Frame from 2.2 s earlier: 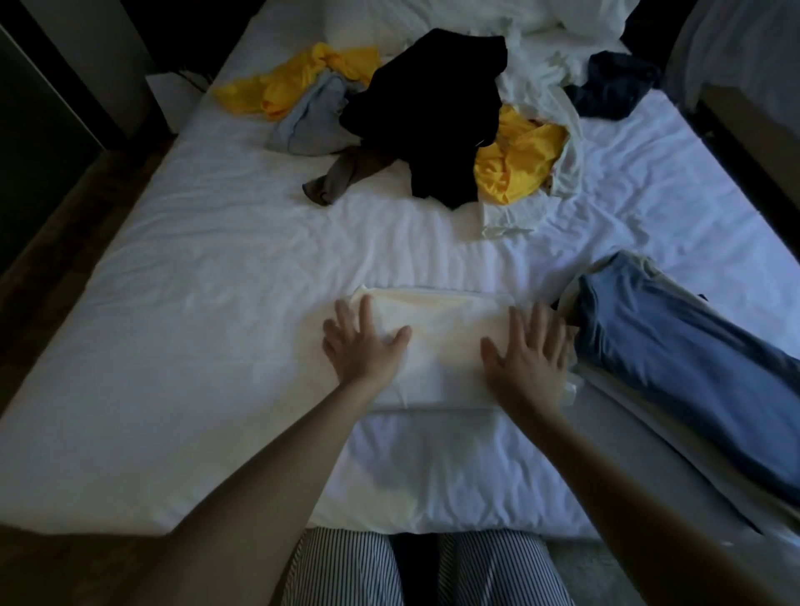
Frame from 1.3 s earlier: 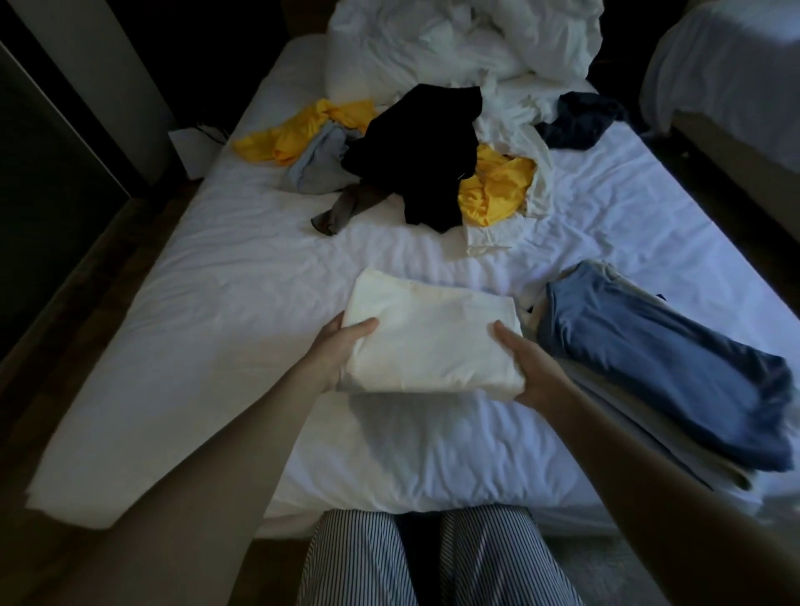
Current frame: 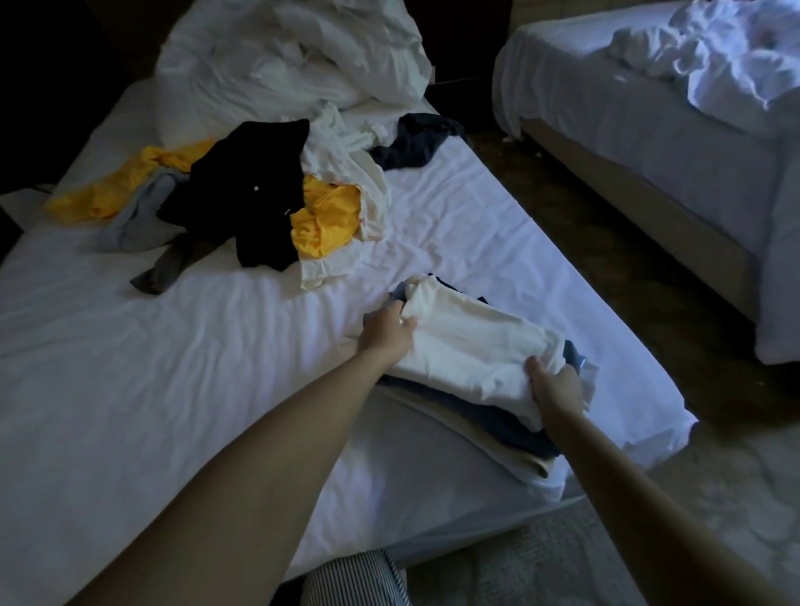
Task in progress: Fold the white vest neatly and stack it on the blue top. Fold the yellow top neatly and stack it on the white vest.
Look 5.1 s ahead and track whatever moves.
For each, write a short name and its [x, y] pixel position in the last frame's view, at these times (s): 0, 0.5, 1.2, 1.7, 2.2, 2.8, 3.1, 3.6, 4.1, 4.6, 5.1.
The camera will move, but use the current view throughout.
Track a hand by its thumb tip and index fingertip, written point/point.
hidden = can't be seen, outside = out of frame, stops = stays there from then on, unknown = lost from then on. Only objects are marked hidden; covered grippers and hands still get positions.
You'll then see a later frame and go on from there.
yellow T-shirt with blue and white print: [325, 217] [325, 217] [325, 217] [325, 217] [290, 227] [222, 339] [258, 335] [204, 502] [276, 461] [317, 423] [317, 382]
black top: [244, 187] [244, 187] [244, 187] [244, 187] [244, 187] [244, 187] [244, 187] [244, 187] [244, 187] [269, 278] [268, 251]
left hand: [411, 313]/[404, 303] [385, 317]/[381, 322] [287, 277]/[293, 275] [311, 257]/[314, 258] [286, 262]/[298, 259] [215, 380]/[222, 351] [227, 364]/[234, 351] [197, 425]/[175, 431] [218, 408]/[235, 391] [279, 357]/[271, 345] [264, 241]/[248, 236]
right hand: [536, 356]/[546, 366] [479, 330]/[501, 317] [337, 262]/[330, 267] [349, 276]/[344, 270] [306, 296]/[317, 241] [247, 315]/[220, 331] [264, 301]/[246, 311] [255, 372]/[253, 396] [271, 393]/[272, 407] [297, 358]/[302, 355] [298, 325]/[306, 325]

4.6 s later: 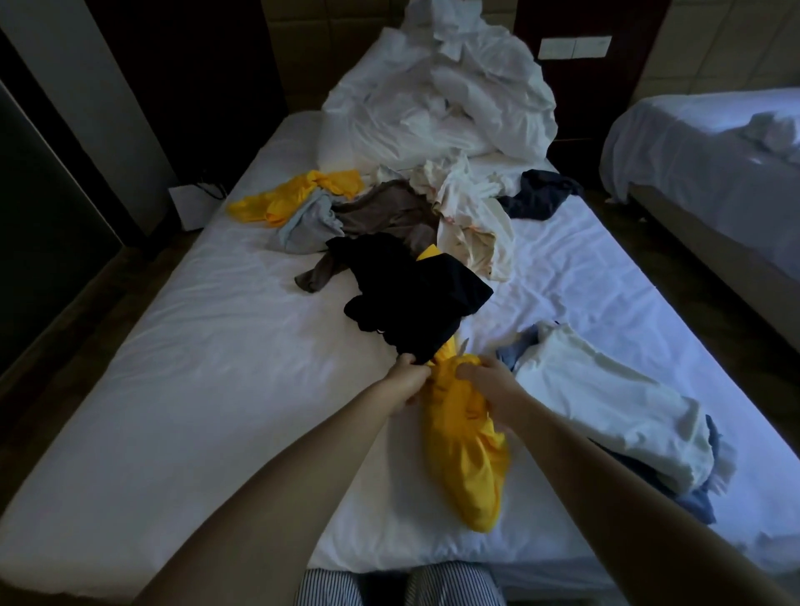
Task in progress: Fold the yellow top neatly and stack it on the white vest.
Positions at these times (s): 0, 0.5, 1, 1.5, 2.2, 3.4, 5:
yellow T-shirt with blue and white print: [465, 431] [455, 391] [477, 308] [483, 316] [412, 389] [360, 282] [368, 477]
black top: [412, 297] [410, 268] [394, 264] [381, 296] stops
left hand: [432, 367]/[418, 355] [423, 267]/[407, 260] [440, 244]/[438, 238] [494, 262]/[485, 244] [328, 262]/[343, 287] [180, 167]/[200, 184] [266, 530]/[274, 506]
right hand: [453, 372]/[454, 370] [441, 343]/[443, 344] [497, 261]/[483, 262] [502, 237]/[478, 243] [452, 328]/[453, 337] [476, 127]/[474, 146] unknown

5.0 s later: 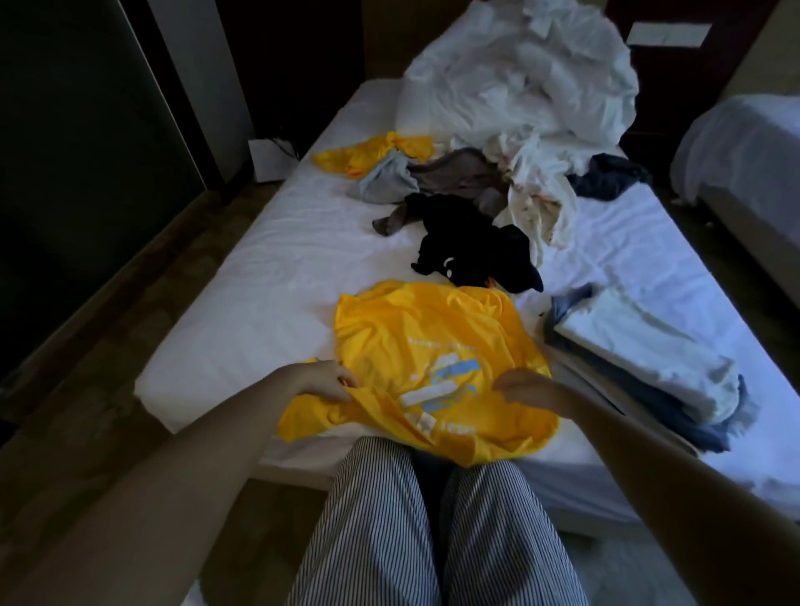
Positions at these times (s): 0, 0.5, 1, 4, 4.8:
yellow T-shirt with blue and white print: [438, 369] [435, 378] [438, 373] [443, 270] [437, 161]
left hand: [350, 399]/[353, 388] [373, 338]/[340, 328] [374, 330]/[380, 338] [286, 221]/[276, 220] [258, 98]/[261, 94]

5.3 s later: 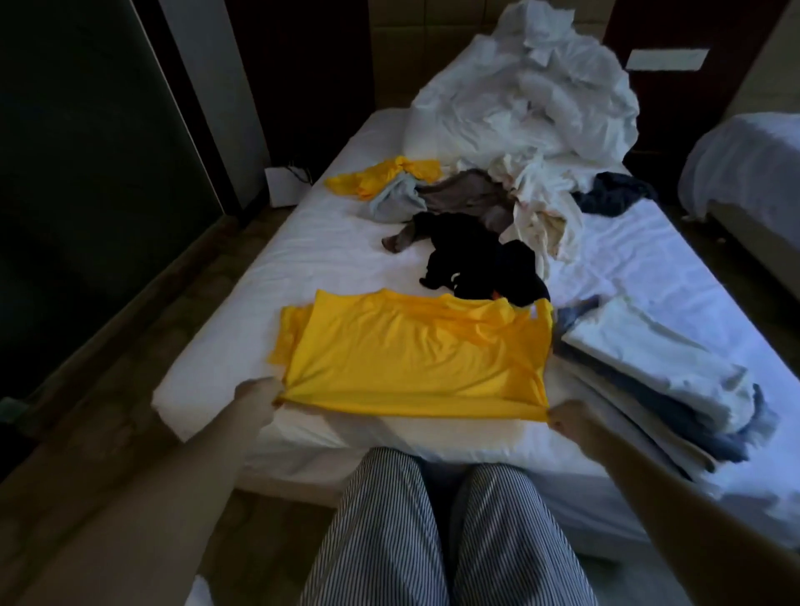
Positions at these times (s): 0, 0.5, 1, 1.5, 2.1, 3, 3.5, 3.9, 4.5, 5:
yellow T-shirt with blue and white print: [429, 287] [420, 374] [480, 361] [484, 368] [486, 374] [484, 371] [492, 340] [504, 281] [488, 146] [458, 342]

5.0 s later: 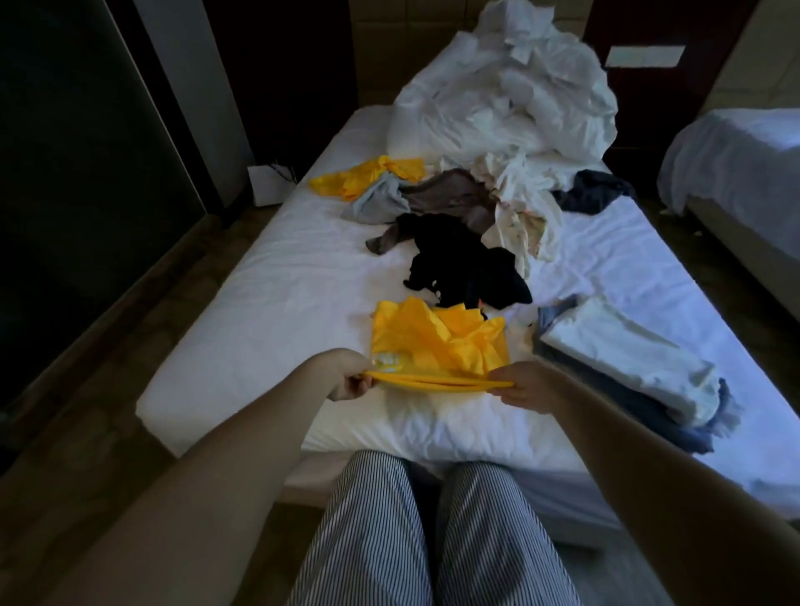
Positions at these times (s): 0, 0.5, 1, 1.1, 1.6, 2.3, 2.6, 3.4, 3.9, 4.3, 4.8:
yellow T-shirt with blue and white print: [439, 347] [436, 388] [438, 379] [437, 374] [436, 353] [438, 358] [443, 358] [434, 355] [515, 311] [645, 311] [654, 354]
left hand: [376, 374]/[377, 377] [366, 427]/[372, 424] [377, 391]/[377, 394] [380, 376]/[384, 380] [382, 322]/[387, 330] [428, 357]/[425, 337] [415, 336]/[406, 322] [405, 351]/[404, 350] [459, 291]/[455, 281] [581, 282]/[574, 272] [581, 321]/[571, 306]
right hand: [490, 376]/[484, 376] [492, 415]/[493, 444] [476, 403]/[472, 390] [468, 390]/[460, 377] [476, 328]/[474, 332] [434, 357]/[437, 349] [474, 348]/[486, 333] [463, 346]/[476, 364] [551, 312]/[547, 311] [700, 314]/[678, 323] [691, 373]/[712, 385]

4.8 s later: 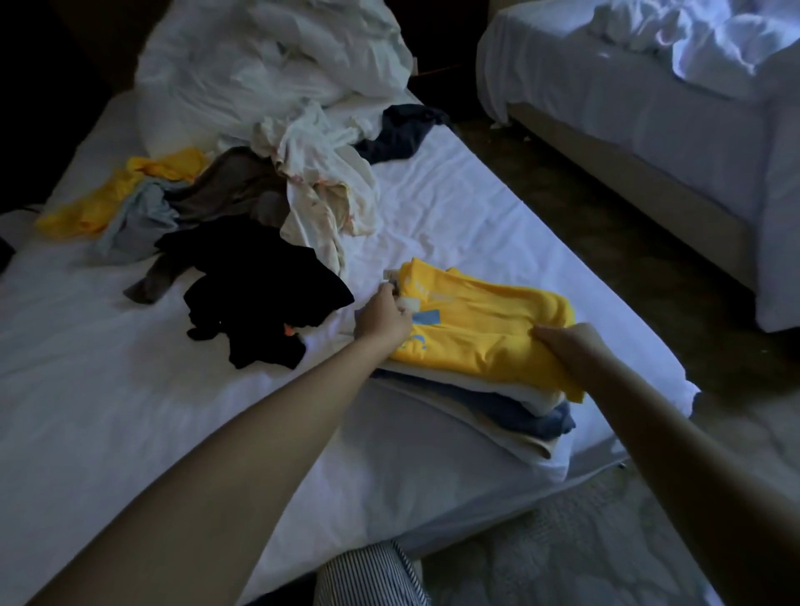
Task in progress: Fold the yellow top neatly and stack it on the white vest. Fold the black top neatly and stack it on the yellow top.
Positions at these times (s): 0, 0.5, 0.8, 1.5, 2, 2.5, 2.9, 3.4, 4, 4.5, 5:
black top: [259, 287] [259, 287] [259, 287] [259, 290] [200, 343] [199, 394] [227, 392] [160, 476] [132, 487] [163, 470] [181, 470]
left hand: [406, 308]/[393, 291] [449, 326]/[441, 294] [434, 311]/[437, 292] [236, 312]/[244, 304] [173, 342]/[190, 370] [202, 377]/[195, 317] [78, 324]/[113, 317] [32, 426]/[70, 445] outside outside [75, 563]/[67, 577]
right hand: [532, 330]/[558, 331] [467, 334]/[479, 303] [436, 315]/[449, 292] [325, 339]/[329, 313] [215, 389]/[216, 358] [227, 331]/[203, 355] [313, 384]/[306, 385] [216, 475]/[217, 367] [225, 380]/[210, 395] [261, 383]/[257, 362] [290, 516]/[297, 508]

